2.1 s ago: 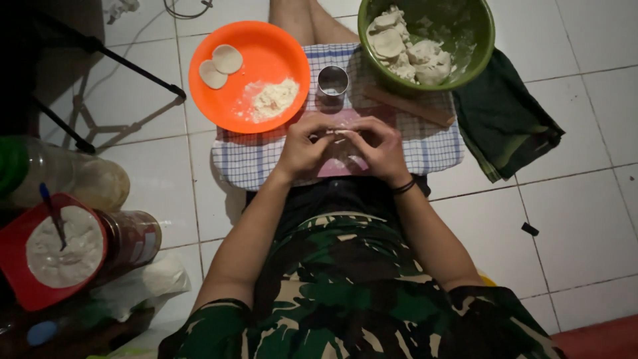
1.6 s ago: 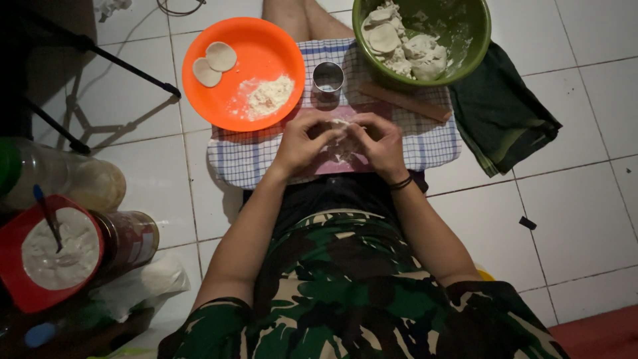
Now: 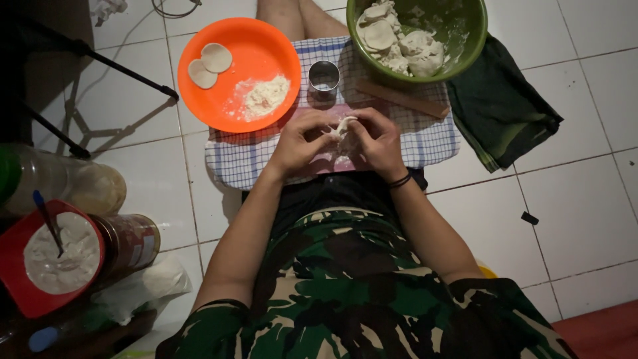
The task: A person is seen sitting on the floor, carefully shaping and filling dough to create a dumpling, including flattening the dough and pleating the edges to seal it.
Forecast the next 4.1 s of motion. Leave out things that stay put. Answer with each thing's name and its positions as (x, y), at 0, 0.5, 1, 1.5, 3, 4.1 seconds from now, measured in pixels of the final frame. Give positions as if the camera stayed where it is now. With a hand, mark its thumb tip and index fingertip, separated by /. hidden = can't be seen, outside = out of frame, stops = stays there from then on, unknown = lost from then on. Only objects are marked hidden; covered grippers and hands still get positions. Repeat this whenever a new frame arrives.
left hand: (338, 139)/(338, 127) (332, 125)/(333, 124) (334, 127)/(336, 121) stops
right hand: (350, 123)/(348, 116) (330, 140)/(335, 112) (339, 128)/(342, 115) (344, 127)/(341, 122) (334, 139)/(330, 108) (338, 132)/(337, 124)

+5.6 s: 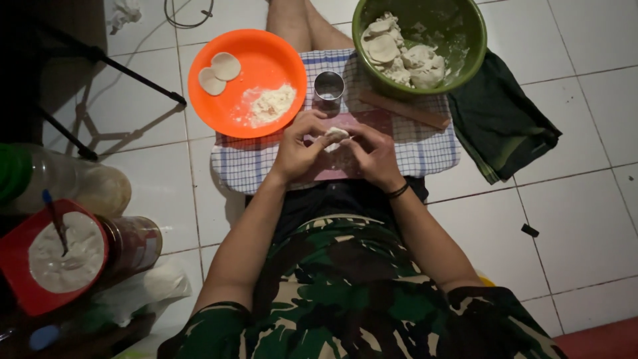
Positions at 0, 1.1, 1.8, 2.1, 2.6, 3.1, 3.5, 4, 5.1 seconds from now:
left hand: (337, 139)/(329, 137) (331, 132)/(330, 127) (335, 135)/(326, 137) (328, 130)/(329, 120) (330, 132)/(327, 128) (330, 134)/(338, 131) (335, 141)/(334, 131) stops
right hand: (339, 141)/(339, 130) (333, 134)/(336, 117) (331, 143)/(332, 116) (338, 134)/(341, 118) (332, 136)/(333, 116) (338, 137)/(334, 122) (344, 143)/(334, 134) (330, 148)/(333, 109) (340, 131)/(341, 123)

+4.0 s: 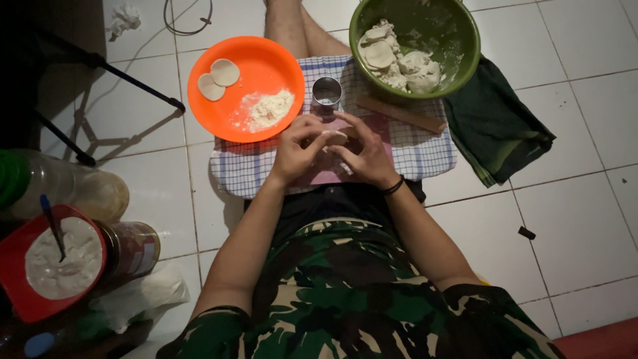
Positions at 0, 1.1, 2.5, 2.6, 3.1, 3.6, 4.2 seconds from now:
right hand: (331, 151)/(335, 112) (341, 135)/(342, 127) (334, 156)/(326, 124) (335, 153)/(330, 124) (334, 148)/(335, 125) (338, 150)/(335, 120) (335, 149)/(329, 124)

